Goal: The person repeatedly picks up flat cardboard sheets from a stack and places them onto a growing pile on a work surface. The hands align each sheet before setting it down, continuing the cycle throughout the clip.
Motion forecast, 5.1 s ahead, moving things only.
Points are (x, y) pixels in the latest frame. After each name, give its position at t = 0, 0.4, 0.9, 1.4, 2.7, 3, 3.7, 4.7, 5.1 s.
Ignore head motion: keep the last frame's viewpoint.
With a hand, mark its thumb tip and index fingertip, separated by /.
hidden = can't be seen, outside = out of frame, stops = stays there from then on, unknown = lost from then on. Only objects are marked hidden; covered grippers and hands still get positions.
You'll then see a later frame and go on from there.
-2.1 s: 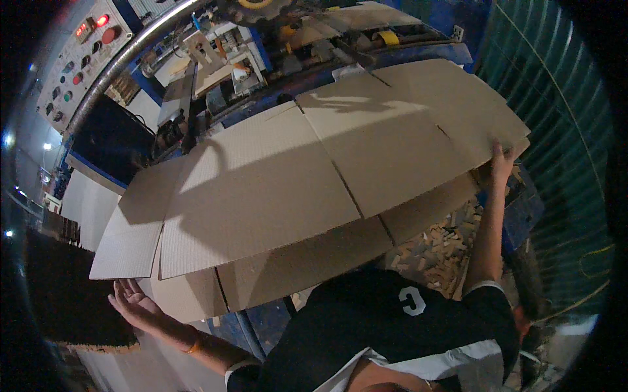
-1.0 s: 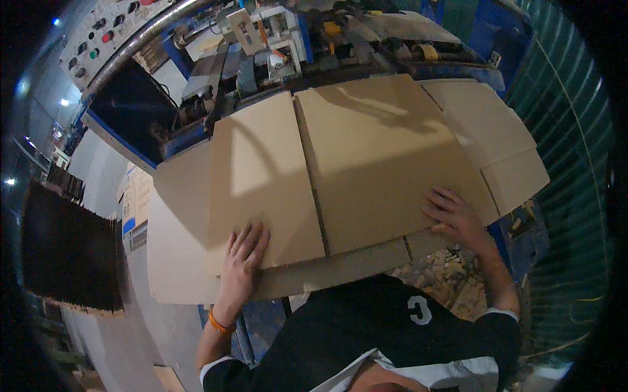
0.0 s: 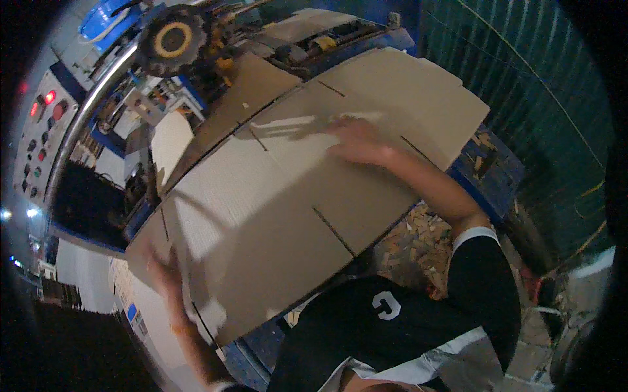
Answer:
slotted brown cardboard sheet: (289, 186) (289, 185) (267, 200) (259, 203) (236, 182) (220, 154) (214, 92) hidden hidden
slotted brown cardboard sheet: hidden hidden hidden hidden (287, 249) (287, 249) (249, 214) (266, 221) (271, 202)
left hand: (169, 252)/(146, 243) (175, 343)/(163, 346) (145, 336)/(140, 332) (167, 337)/(162, 351) (213, 270)/(203, 243) (198, 209)/(192, 187) (183, 324)/(171, 345) (188, 332)/(177, 320) (239, 301)/(236, 276)
right hand: (335, 149)/(330, 128) (440, 122)/(461, 120) (440, 104)/(451, 102) (447, 66)/(456, 57) (351, 190)/(327, 160) (309, 141)/(296, 118) (438, 124)/(446, 111) (434, 188)/(439, 173) (389, 219)/(370, 205)

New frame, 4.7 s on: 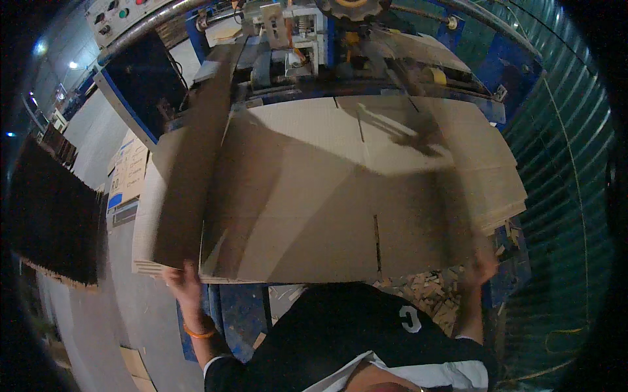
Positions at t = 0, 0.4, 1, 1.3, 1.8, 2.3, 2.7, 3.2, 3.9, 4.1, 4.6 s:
slotted brown cardboard sheet: (334, 191) (339, 178) (325, 105) (326, 109) (326, 109) (326, 109) (326, 109) (326, 109) hidden hidden hidden
slotted brown cardboard sheet: hidden hidden (316, 186) (316, 186) (310, 190) (326, 190) (327, 213) (318, 198) (333, 190) (333, 192) (329, 176)
left hand: (186, 252)/(182, 235) (260, 250)/(274, 225) (267, 139)/(269, 113) (222, 191)/(194, 172) (155, 240)/(142, 246) (128, 216)/(124, 211) (145, 263)/(141, 255) (154, 267)/(152, 261) (185, 259)/(182, 245) (235, 263)/(241, 242) (252, 248)/(264, 227)
right hand: (473, 245)/(484, 235) (428, 250)/(422, 229) (400, 142)/(398, 119) (453, 176)/(458, 154) (498, 194)/(506, 197) (517, 194)/(525, 188) (483, 208)/(486, 199) (398, 183)/(407, 153) (480, 264)/(487, 252) (401, 272)/(387, 261) (402, 254)/(393, 230)

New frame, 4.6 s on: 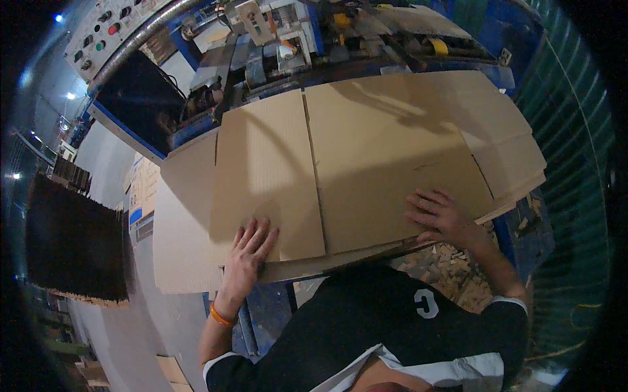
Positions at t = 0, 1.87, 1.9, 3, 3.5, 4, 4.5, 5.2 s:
slotted brown cardboard sheet: (339, 167) (334, 132) (333, 132) (342, 39) hidden hidden hidden hidden
slotted brown cardboard sheet: hidden (340, 224) (340, 224) (356, 164) (342, 162) (345, 175) (343, 149) (319, 68)
left hand: (267, 251)/(276, 228) (255, 203)/(254, 182) (253, 205)/(254, 184) (174, 266)/(158, 278) (141, 259)/(135, 264) (237, 272)/(230, 253) (262, 233)/(270, 208) (250, 163)/(233, 137)
right hand: (420, 241)/(409, 216) (443, 190)/(437, 157) (445, 191)/(438, 158) (508, 177)/(528, 177) (531, 165)/(535, 162) (447, 241)/(442, 234) (424, 214)/(414, 190) (410, 143)/(408, 116)

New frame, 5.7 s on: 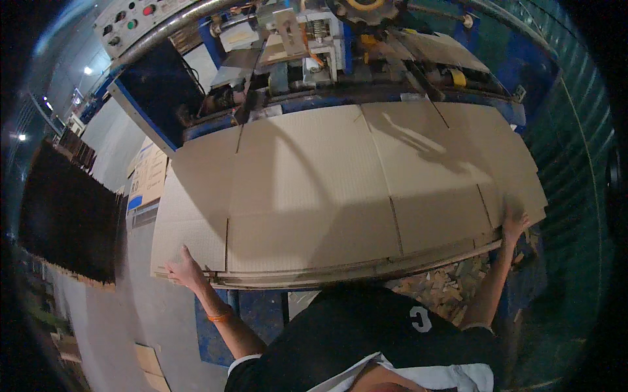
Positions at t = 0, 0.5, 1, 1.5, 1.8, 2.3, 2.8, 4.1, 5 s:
slotted brown cardboard sheet: (343, 186) (354, 195) (365, 192) (367, 136) (374, 102) (439, 64) hidden hidden hidden
slotted brown cardboard sheet: hidden hidden hidden (350, 229) (350, 229) (338, 193) (391, 172) (368, 196) (333, 104)
left hand: (181, 250)/(163, 263) (163, 246)/(160, 237) (269, 264)/(283, 245) (265, 206)/(275, 174) (262, 153)/(264, 127) (174, 226)/(154, 227) (157, 253)/(157, 257) (274, 263)/(289, 244) (276, 143)/(273, 121)
right hand: (507, 207)/(524, 208) (542, 204)/(553, 193) (453, 262)/(442, 250) (432, 194)/(426, 168) (406, 148)/(401, 130) (487, 201)/(488, 175) (508, 225)/(524, 216) (434, 271)/(426, 258) (416, 142)/(416, 125)

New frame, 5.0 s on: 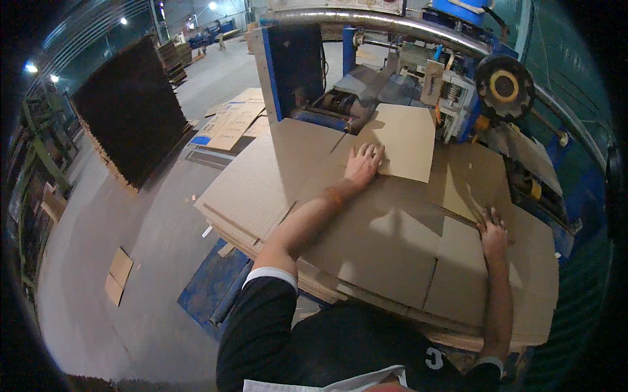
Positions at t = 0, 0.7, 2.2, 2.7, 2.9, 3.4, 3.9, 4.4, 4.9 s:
slotted brown cardboard sheet: (437, 162) (408, 93) hidden hidden hidden hidden hidden hidden hidden
slotted brown cardboard sheet: (388, 230) (378, 224) (413, 246) (417, 240) (422, 241) (430, 244) (440, 188) (452, 139) hidden
slotted brown cardboard sheet: hidden hidden hidden hidden hidden hidden (394, 255) (394, 255) (386, 224)
left hand: (373, 167)/(380, 147) (257, 212)/(223, 208) (223, 207)/(209, 200) (228, 204)/(218, 196) (231, 182)/(240, 179) (303, 254)/(326, 243) (340, 196)/(360, 177) (280, 193)/(250, 176) (222, 188)/(200, 182)
right hand: (480, 228)/(487, 214) (513, 300)/(527, 292) (465, 358)/(466, 339) (469, 345)/(473, 330) (462, 346)/(464, 333) (455, 340)/(458, 328) (476, 264)/(478, 245) (511, 302)/(524, 295) (532, 329)/(537, 329)

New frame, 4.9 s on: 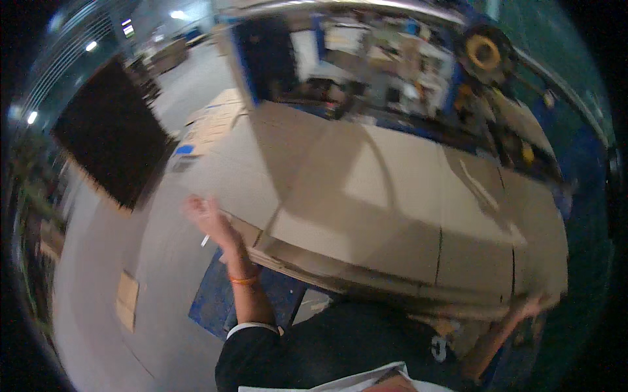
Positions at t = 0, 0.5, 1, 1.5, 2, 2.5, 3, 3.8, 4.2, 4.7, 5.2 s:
slotted brown cardboard sheet: (383, 206) (424, 233) (428, 230) (427, 173) (429, 131) (392, 78) hidden hidden hidden hidden hidden
slotted brown cardboard sheet: hidden hidden hidden (395, 250) (395, 250) (371, 222) (339, 242) (413, 234) (436, 218) (437, 168) (433, 129)
left hand: (213, 196)/(189, 194) (213, 213)/(213, 204) (325, 264)/(351, 254) (365, 203)/(385, 183) (373, 154)/(375, 125) (249, 221)/(214, 219) (259, 201)/(231, 187) (276, 247)/(283, 231) (322, 255)/(344, 241) (347, 196)/(369, 174) (354, 158)/(356, 129)
right hand: (544, 289)/(548, 289) (543, 315)/(557, 308) (463, 321)/(463, 307) (487, 245)/(494, 220) (477, 200)/(482, 181) (528, 300)/(539, 294) (529, 269)/(541, 260) (482, 329)/(493, 319) (453, 308)/(451, 292) (471, 236)/(477, 212) (469, 192)/(470, 178)

